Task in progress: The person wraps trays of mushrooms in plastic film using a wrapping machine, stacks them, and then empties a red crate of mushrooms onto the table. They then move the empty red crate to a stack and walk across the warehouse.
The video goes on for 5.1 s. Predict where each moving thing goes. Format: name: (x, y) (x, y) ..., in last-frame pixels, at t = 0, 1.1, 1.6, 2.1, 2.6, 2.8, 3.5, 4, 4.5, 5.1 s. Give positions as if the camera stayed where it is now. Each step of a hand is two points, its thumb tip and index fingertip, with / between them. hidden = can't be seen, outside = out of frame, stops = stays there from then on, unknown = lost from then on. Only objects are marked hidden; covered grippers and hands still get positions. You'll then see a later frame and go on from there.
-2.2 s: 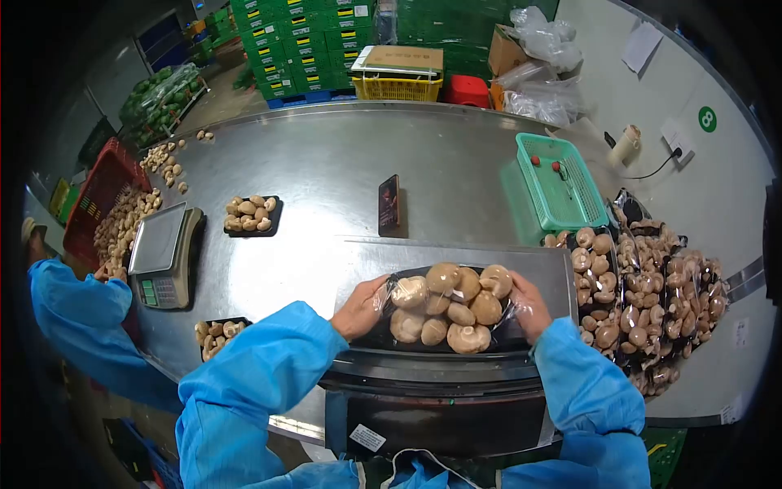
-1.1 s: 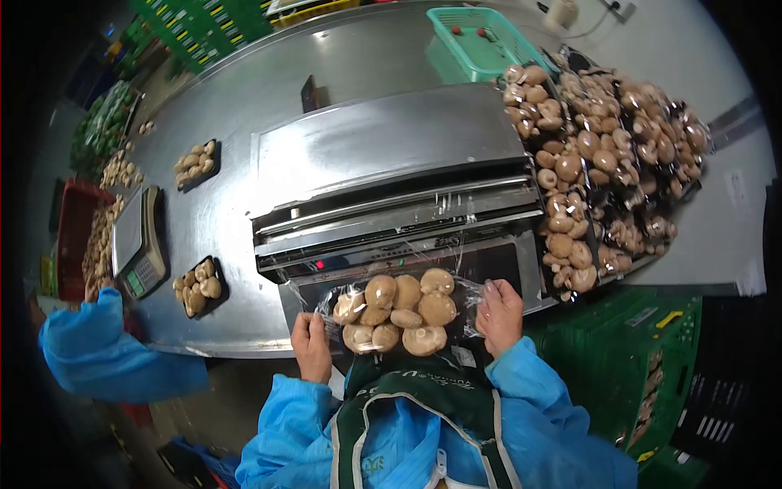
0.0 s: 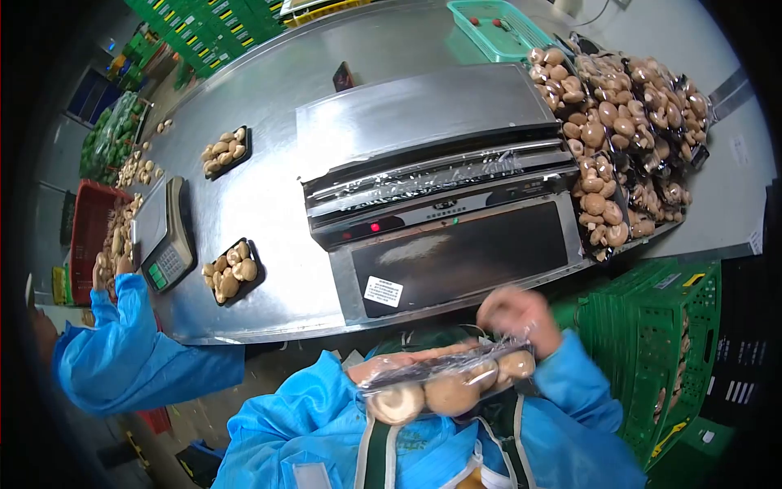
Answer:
black tray of mushrooms: (447, 383) (618, 197) (624, 80) (610, 74) (606, 72) (605, 71) stops
black tray of mushrooms: (232, 271) (232, 271) (232, 271) (232, 271) (242, 270) (242, 267) (386, 113) (410, 119) stops
clear plastic film: (440, 181) (440, 181) (440, 181) (440, 181) (440, 181) (440, 181) (440, 181) (433, 184) (427, 177) (440, 163)
left hand: (416, 360)/(456, 353) (609, 136)/(621, 149) (609, 146)/(603, 142) (364, 227)/(374, 217) (203, 280)/(205, 281) (201, 273)/(209, 270) (307, 97)/(327, 103) (331, 196)/(348, 178) (322, 175)/(324, 178) (344, 170)/(348, 168)
right hand: (489, 316)/(484, 316) (677, 215)/(665, 202) (665, 94)/(664, 94) (640, 70)/(651, 64) (245, 257)/(257, 232) (243, 261)/(244, 239) (431, 80)/(440, 72) (540, 142)/(515, 135) (525, 134)/(525, 136) (526, 118)/(524, 120)

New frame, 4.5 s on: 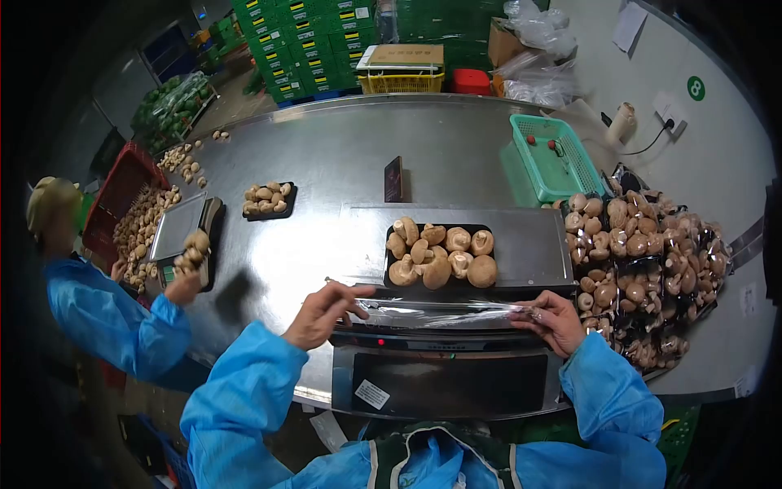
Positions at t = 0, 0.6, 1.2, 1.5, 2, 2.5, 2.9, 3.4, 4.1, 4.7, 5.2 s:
black tray of mushrooms: (441, 254) (441, 254) (441, 254) (446, 261) (438, 395) (432, 377) (452, 413) (454, 406) (436, 465) (443, 485) (656, 390)
clear plastic film: (440, 313) (456, 305) (445, 212) (448, 262) (442, 372) (429, 366) (451, 400) (454, 396) (440, 312) stops
left hand: (348, 301)/(350, 304) (369, 299)/(373, 298) (369, 201)/(396, 186) (391, 239)/(403, 220) (387, 367)/(400, 371) (370, 365)/(374, 374) (373, 382)/(370, 394) (417, 371)/(407, 370) (405, 421)/(422, 420) (453, 481)/(472, 476) (626, 444)/(631, 424)
right hand: (534, 308)/(534, 309) (540, 296)/(538, 297) (520, 201)/(492, 183) (498, 245)/(492, 222) (500, 376)/(490, 379) (499, 362)/(494, 368) (542, 409)/(538, 415) (520, 424)/(512, 428) (473, 481)/(465, 481) outside/(476, 476) (657, 427)/(655, 408)

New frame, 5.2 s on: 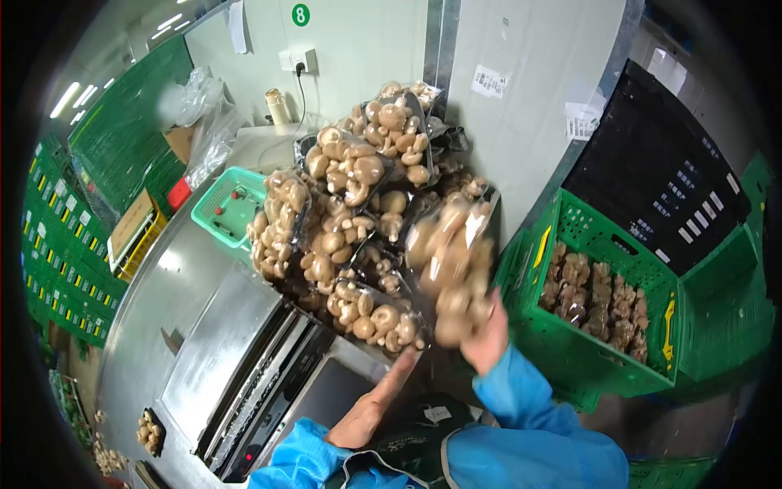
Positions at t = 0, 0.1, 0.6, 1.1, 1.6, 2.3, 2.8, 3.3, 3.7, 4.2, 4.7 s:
black tray of mushrooms: (452, 269) (489, 211) (475, 193) hidden hidden hidden hidden hidden hidden hidden hidden
black tray of mushrooms: outside outside outside outside outside (186, 384) (201, 375) (201, 375) (201, 375) (201, 375) (277, 446)
clear plastic film: (255, 403) (255, 403) (255, 403) (255, 403) (255, 403) (255, 403) (254, 407) (251, 407) (167, 396) (208, 355) (270, 432)
left hand: (380, 404)/(408, 358) (402, 396)/(423, 355) (359, 385)/(363, 363) outside outside (149, 402)/(160, 393) (200, 461)/(197, 447) (207, 460)/(207, 449) (120, 451)/(119, 451) (172, 390)/(164, 370) (242, 465)/(254, 460)
right hand: (499, 289)/(467, 284) (523, 235)/(501, 223) (492, 196)/(481, 205) (237, 424)/(239, 427) outside/(210, 487) (185, 365)/(182, 341) (261, 344)/(241, 354) (241, 356)/(238, 357) (163, 308)/(161, 305) (214, 323)/(197, 319) (274, 393)/(284, 407)

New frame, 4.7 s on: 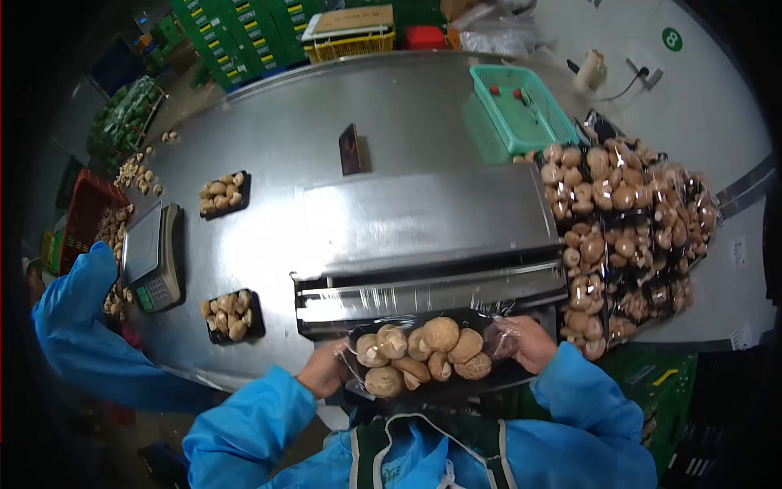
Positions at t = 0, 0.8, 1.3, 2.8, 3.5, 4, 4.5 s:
black tray of mushrooms: (422, 355) (448, 402) (479, 420) (680, 288) (698, 202) hidden hidden
black tray of mushrooms: (231, 315) (231, 315) (231, 315) (231, 315) (231, 315) (231, 315) (206, 308)
clear plastic film: (422, 333) (457, 379) (448, 293) (448, 293) (448, 293) hidden hidden
left hand: (349, 337)/(367, 342) (362, 383)/(363, 392) (450, 383)/(453, 381) (587, 375)/(590, 354) (492, 341)/(497, 324) (194, 328)/(191, 325) (180, 302)/(190, 293)
right hand: (498, 318)/(487, 334) (533, 376)/(527, 384) (514, 423)/(501, 426) (704, 324)/(697, 302) (719, 234)/(715, 223) (244, 321)/(258, 301) (233, 301)/(240, 267)

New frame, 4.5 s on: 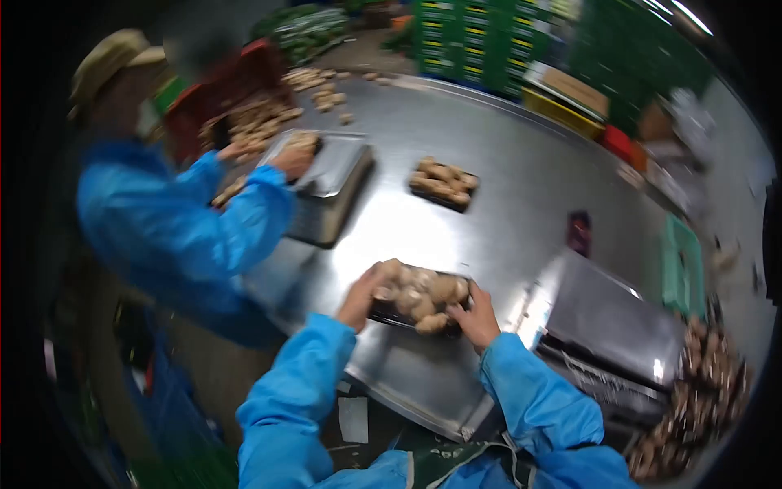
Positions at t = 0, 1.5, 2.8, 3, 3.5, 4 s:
black tray of mushrooms: (420, 298) (664, 346) (564, 450) (570, 446) (559, 465) (550, 470)
clear plastic film: hidden (652, 397) (587, 431) (590, 440) (585, 458) (608, 392)
left hand: (386, 271)/(392, 265) (601, 377)/(597, 378) (534, 426)/(538, 427) (533, 431)/(535, 430) (523, 438)/(516, 444) (554, 435)/(553, 434)
right hand: (451, 308)/(470, 279) (685, 411)/(681, 411) (607, 442)/(601, 443) (610, 446)/(602, 446) (602, 471)/(594, 476) (563, 480)/(559, 476)

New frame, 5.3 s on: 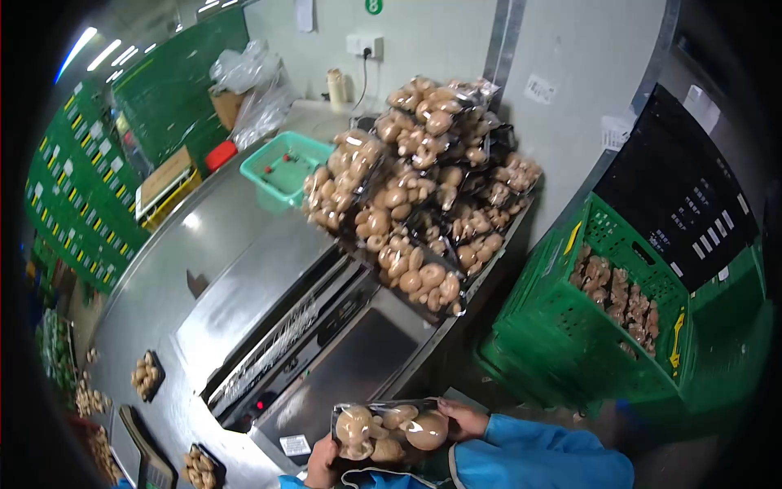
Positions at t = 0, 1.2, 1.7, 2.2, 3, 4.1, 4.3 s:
black tray of mushrooms: (203, 467) (203, 467) (203, 469) (162, 411) (232, 309) stops
clear plastic film: (271, 352) (271, 352) hidden hidden (266, 352) (182, 267) (225, 288)
left hand: (327, 435)/(352, 414) (251, 409)/(254, 387) (182, 478)/(184, 477) (137, 426)/(137, 414) (201, 394)/(197, 373) (137, 309)/(135, 291) (183, 315)/(183, 288)
right hand: (438, 397)/(415, 400) (462, 134)/(469, 128) (193, 452)/(193, 431) (161, 400)/(156, 371) (314, 281)/(287, 289) (225, 221)/(200, 216) (251, 241)/(227, 241)

